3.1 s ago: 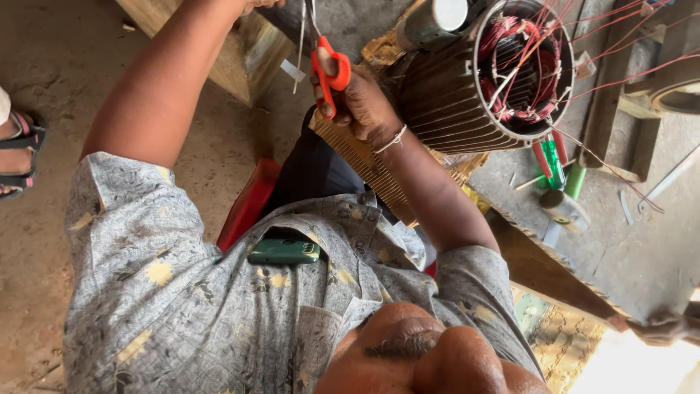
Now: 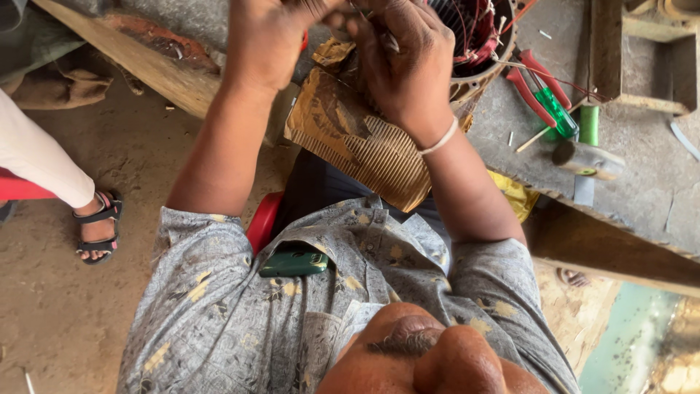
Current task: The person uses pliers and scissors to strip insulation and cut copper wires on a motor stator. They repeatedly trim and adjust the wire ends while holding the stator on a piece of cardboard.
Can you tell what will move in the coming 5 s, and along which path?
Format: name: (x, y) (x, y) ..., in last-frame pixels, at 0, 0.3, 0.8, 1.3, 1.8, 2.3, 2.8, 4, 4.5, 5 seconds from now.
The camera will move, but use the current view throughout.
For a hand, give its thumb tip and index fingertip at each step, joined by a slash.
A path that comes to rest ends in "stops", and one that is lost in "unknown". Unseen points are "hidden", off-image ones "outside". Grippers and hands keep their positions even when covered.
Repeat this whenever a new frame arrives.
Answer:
short white insulation sleeve: (361, 13) (383, 24) (389, 23) (420, 49) (451, 75) (461, 71) (506, 85) (492, 82) (490, 71) (498, 71)
copper wire ends: (547, 77) (547, 77) (547, 77) (547, 77) (547, 77) (547, 77) (533, 157) (496, 132) (504, 135) (496, 130)
left hand: outside (386, 26)/(389, 15) (398, 30)/(397, 19) (412, 67)/(420, 54) (438, 81)/(446, 68) (445, 73)/(458, 63) (469, 76)/(468, 73) (485, 91)/(500, 75) (490, 93)/(493, 80) (493, 98)/(489, 95)
right hand: (355, 20)/(364, 9) (401, 56)/(401, 39) (406, 64)/(413, 52) (427, 76)/(445, 40) (483, 71)/(478, 69) (487, 92)/(489, 86) (526, 106)/(527, 83) (497, 105)/(493, 102) (504, 91)/(493, 98) (508, 91)/(500, 105)

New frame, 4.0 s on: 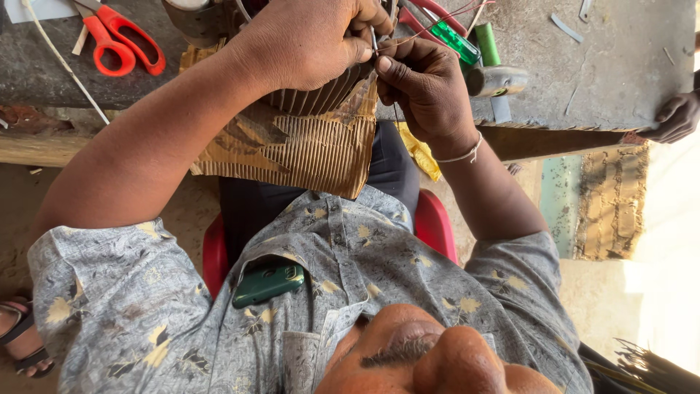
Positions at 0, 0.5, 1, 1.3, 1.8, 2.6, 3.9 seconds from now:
short white insulation sleeve: (373, 38) (368, 25) (375, 23) (380, 22) (388, 20) (391, 25) hidden
copper wire ends: (394, 96) (402, 97) (393, 91) (393, 89) (391, 73) (387, 46) (407, 67)
left hand: (370, 50)/(379, 27) (375, 49)/(375, 34) (381, 52)/(376, 50) (374, 48)/(361, 51) (371, 38)/(361, 44) (375, 49)/(365, 36) (378, 57)/(373, 52)
right hand: (386, 62)/(382, 59) (387, 46)/(380, 55) (392, 44)/(390, 59) (398, 57)/(387, 37) (391, 45)/(382, 34) (388, 43)/(394, 51) (446, 93)/(471, 83)

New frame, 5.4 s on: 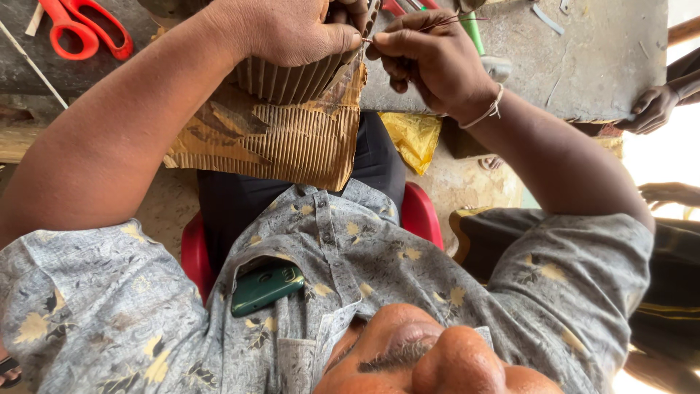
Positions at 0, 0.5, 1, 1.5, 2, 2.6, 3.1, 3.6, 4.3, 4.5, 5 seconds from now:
red-handled pliers: (405, 5) (405, 5) outside (484, 110) (468, 90) (450, 92) (457, 91) (454, 99) (515, 152) (486, 161) (476, 177)
copper wire ends: (383, 39) (408, 53) (394, 46) (391, 83) (394, 78) (387, 70) (392, 63) (385, 79) (395, 99) (392, 97) (389, 97)
left hand: (362, 40)/(357, 27) (370, 44)/(365, 33) (352, 34)/(352, 26) (351, 77)/(351, 63) (363, 72)/(360, 53) (360, 72)/(355, 57) (355, 63)/(348, 51) (358, 62)/(356, 49) (362, 86)/(358, 74) stops

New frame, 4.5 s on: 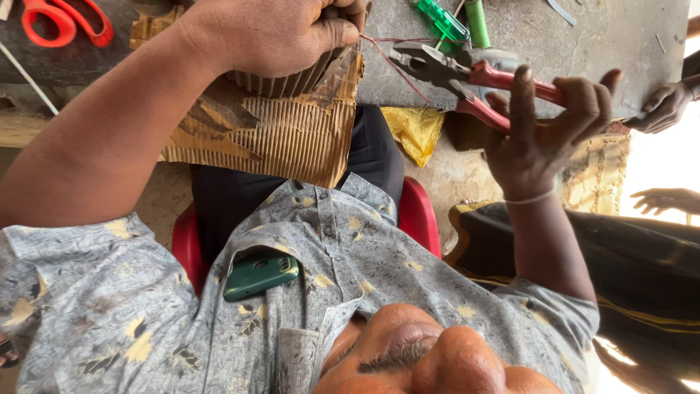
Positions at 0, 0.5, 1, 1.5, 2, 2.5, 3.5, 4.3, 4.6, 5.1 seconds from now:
red-handled pliers: (468, 83) (464, 87) (443, 73) (438, 80) (431, 104) (506, 46) (458, 89) (426, 100) (417, 91) (412, 108)
copper wire ends: (387, 53) (384, 53) (405, 69) (402, 72) (380, 61) (385, 58) (397, 54) (388, 55) (388, 62) (390, 74)
left hand: (358, 38)/(352, 26) (359, 37)/(353, 28) (360, 32)/(353, 22) (363, 36)/(358, 27) (348, 38)/(328, 31) (348, 31)/(334, 16) (357, 29)/(352, 11) (354, 35)/(348, 9) (351, 39)/(345, 11) (358, 38)/(354, 15)
right hand: (485, 106)/(521, 67) (505, 98)/(516, 78) (503, 77)/(485, 47) (484, 85)/(486, 59) (455, 146)/(426, 131) (537, 41)/(529, 40) (452, 133)/(442, 117) (438, 146)/(431, 120) (428, 139)/(425, 98) (437, 157)/(408, 136)

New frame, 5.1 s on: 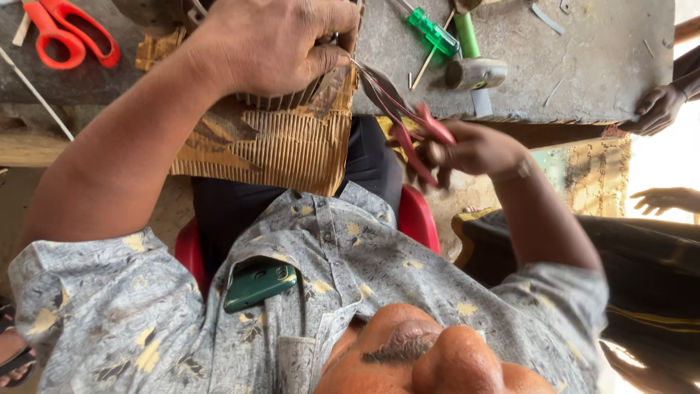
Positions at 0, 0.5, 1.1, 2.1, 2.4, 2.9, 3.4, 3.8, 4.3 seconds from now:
red-handled pliers: (407, 120) (456, 131) (416, 109) (420, 108) (399, 124) (471, 140) (421, 106) (402, 119) (388, 168)
copper wire ends: (383, 90) (388, 90) (372, 84) (388, 96) (375, 99) (384, 85) (381, 92) (377, 91) (382, 43)
left hand: (350, 58)/(344, 37) (355, 72)/(345, 58) (345, 67)/(340, 57) (351, 67)/(341, 56) (346, 66)/(335, 61) (348, 57)/(344, 50) (347, 62)/(343, 50) (347, 69)/(345, 56) (351, 49)/(342, 44)
right hand: (434, 165)/(405, 146) (448, 145)/(486, 120) (415, 135)/(424, 99) (438, 122)/(451, 95) (397, 165)/(384, 132) (466, 144)/(502, 129) (446, 123)/(450, 97) (425, 149)/(408, 142) (387, 198)/(381, 160)

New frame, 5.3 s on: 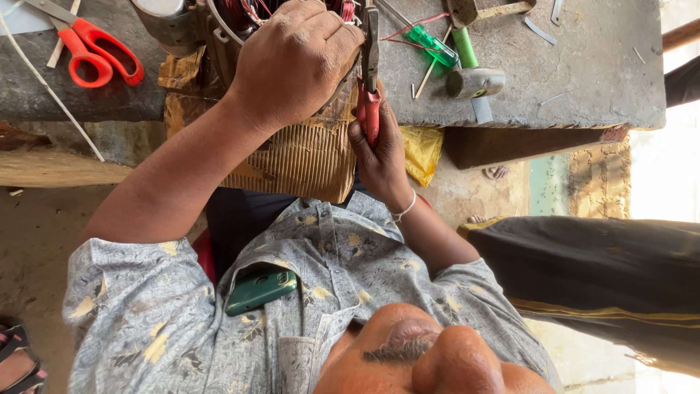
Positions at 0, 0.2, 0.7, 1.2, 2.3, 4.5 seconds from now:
red-handled pliers: (370, 90) (370, 88) (367, 106) (368, 104) (408, 144) (424, 141)
left hand: (347, 45)/(348, 39) (353, 37)/(353, 33) (405, 57)/(394, 51) (407, 58)/(402, 49) (370, 87)/(357, 77) (496, 64)/(506, 65)
right hand: (352, 124)/(363, 94) (356, 115)/(356, 95) (353, 116)/(344, 107) (354, 115)/(354, 98) (389, 162)/(388, 127) (409, 137)/(399, 127)

